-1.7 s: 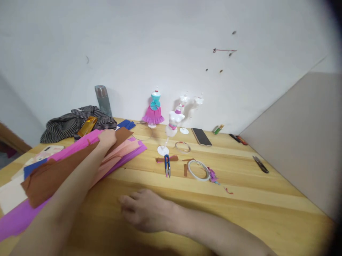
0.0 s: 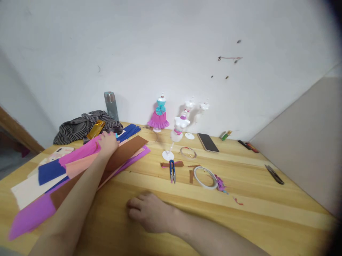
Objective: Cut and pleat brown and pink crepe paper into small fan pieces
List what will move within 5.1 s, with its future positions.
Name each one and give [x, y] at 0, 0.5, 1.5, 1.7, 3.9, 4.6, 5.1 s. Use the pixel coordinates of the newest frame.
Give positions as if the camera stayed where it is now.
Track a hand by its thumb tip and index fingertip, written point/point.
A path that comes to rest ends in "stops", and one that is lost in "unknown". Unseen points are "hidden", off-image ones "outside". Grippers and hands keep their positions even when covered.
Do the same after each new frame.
brown crepe paper sheet: [113, 161] [113, 161] [110, 160] [106, 154] [109, 170] [101, 170] [101, 170]
peach crepe paper sheet: hidden hidden [113, 159] [111, 155] [114, 183] stops
bright pink crepe paper sheet: [85, 150] [85, 149] [82, 152] [82, 152] [82, 152] [77, 155] [93, 145]
dark blue crepe paper sheet: [52, 171] [52, 171] [52, 171] [52, 171] [52, 171] [48, 172] [107, 135]
left hand: [118, 140]/[112, 135] [114, 138]/[112, 136] [122, 141]/[123, 144] [119, 137]/[119, 140] [129, 149]/[127, 149] [121, 138]/[119, 136] [115, 121]/[113, 121]

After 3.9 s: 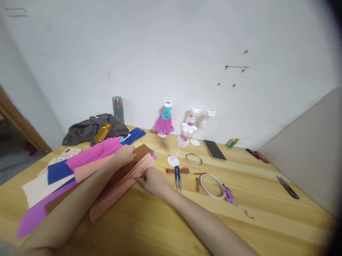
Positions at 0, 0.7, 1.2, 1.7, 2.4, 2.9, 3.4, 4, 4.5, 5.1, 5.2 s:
bright pink crepe paper sheet: [96, 151] [86, 156] [103, 147] [109, 154] [109, 154] [109, 154] [109, 154] [109, 154] [109, 154] [103, 156] [102, 156]
dark blue crepe paper sheet: [60, 171] [57, 172] [115, 138] [127, 127] [130, 190] [139, 182] [153, 172] [217, 137] [233, 135] [220, 143] [216, 142]
left hand: [135, 152]/[133, 153] [127, 141]/[125, 139] [124, 124]/[121, 124] [133, 96]/[130, 101] unknown
right hand: [138, 178]/[143, 184] [136, 191]/[138, 195] [136, 192]/[138, 197] [138, 177]/[141, 158] [139, 206]/[130, 195] [140, 186]/[137, 182] [153, 161]/[150, 157] [195, 149]/[189, 147] [230, 146]/[203, 127] [204, 152]/[203, 147] [201, 151]/[200, 147]

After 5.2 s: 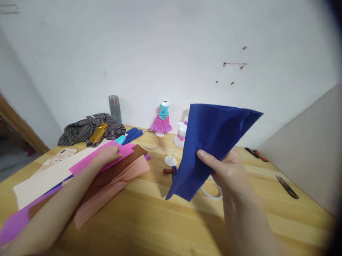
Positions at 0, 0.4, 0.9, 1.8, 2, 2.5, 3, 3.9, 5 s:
bright pink crepe paper sheet: [96, 156] [92, 146] stops
dark blue crepe paper sheet: [204, 142] [196, 147] [189, 155] [160, 182] [137, 204] [125, 210] stops
turquoise crepe paper strip: [121, 139] [121, 138] [105, 113] [128, 159] [133, 140] [158, 138] [155, 148] [158, 183] [157, 205]
left hand: [122, 154]/[118, 155] [124, 139]/[117, 139] [103, 105]/[107, 110] [133, 150]/[131, 157] [139, 132]/[138, 137] [166, 126]/[166, 133] [155, 142]/[162, 138] [159, 170]/[157, 172] [160, 179]/[154, 180]
right hand: [195, 151]/[195, 146] [186, 154]/[187, 149] [182, 150]/[181, 146] [165, 151]/[164, 150] [146, 165]/[147, 161] [140, 175]/[139, 167] [163, 151]/[158, 152] [160, 176]/[166, 179] [167, 181]/[171, 178]

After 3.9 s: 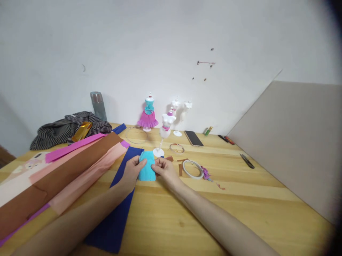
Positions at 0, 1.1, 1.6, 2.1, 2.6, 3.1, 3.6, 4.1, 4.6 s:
dark blue crepe paper sheet: [118, 210] [118, 210] [118, 210] [118, 210] [108, 200] [103, 196] [97, 180] stops
turquoise crepe paper strip: [147, 166] [148, 177] [148, 173] [148, 171] [147, 178] [149, 175] [150, 175] [144, 180] [147, 181]
left hand: [148, 160]/[146, 163] [150, 168]/[145, 171] [145, 162]/[144, 166] [148, 163]/[147, 163] [139, 175]/[137, 181] [127, 169]/[124, 174] [141, 168]/[138, 173] [147, 174]/[145, 172] [148, 180]/[142, 179]
right hand: [150, 165]/[155, 168] [156, 169]/[160, 166] [153, 172]/[154, 173] [151, 176]/[150, 178] [146, 185]/[147, 190] [150, 178]/[148, 181] [149, 179]/[147, 181] [147, 179]/[147, 183] [149, 179]/[149, 183]

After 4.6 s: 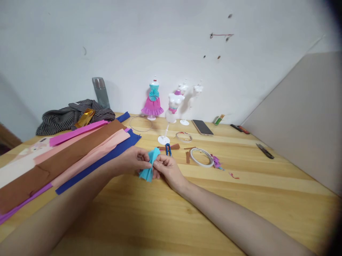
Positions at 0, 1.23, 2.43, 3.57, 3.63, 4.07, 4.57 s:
turquoise crepe paper strip: [150, 164] [171, 143] [149, 177] [149, 172] [149, 172] [151, 174] [158, 157]
left hand: [152, 164]/[146, 163] [142, 148]/[138, 148] [134, 167]/[144, 173] [144, 168]/[133, 174] [144, 168]/[134, 176] [148, 183]/[143, 181] [139, 170]/[135, 175]
right hand: [152, 162]/[153, 168] [193, 133]/[193, 136] [151, 195]/[152, 186] [154, 176]/[168, 177] [155, 175]/[170, 176] [154, 173]/[170, 176] [174, 140]/[184, 154]

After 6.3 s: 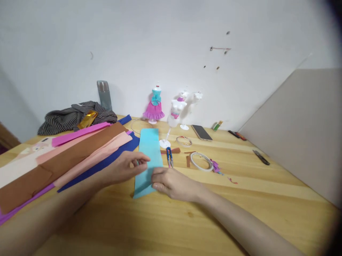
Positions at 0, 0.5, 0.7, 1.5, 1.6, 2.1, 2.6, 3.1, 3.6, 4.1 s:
turquoise crepe paper strip: [150, 161] [150, 161] [150, 161] [151, 154] [151, 151] [151, 154] stops
left hand: [146, 164]/[149, 162] [148, 191]/[141, 192] [147, 193]/[144, 193] [142, 177]/[141, 182] [140, 171]/[141, 175] [144, 178]/[143, 181] [147, 181]/[142, 187] [144, 180]/[141, 186] [145, 182]/[140, 187] [144, 187]/[140, 187]
right hand: [153, 186]/[158, 193] [165, 193]/[166, 194] [163, 197]/[163, 199] [163, 181]/[158, 183] [163, 172]/[156, 173] [165, 181]/[162, 183] [165, 185]/[165, 188] [166, 183]/[164, 186] [168, 185]/[167, 188] [168, 186]/[166, 185]

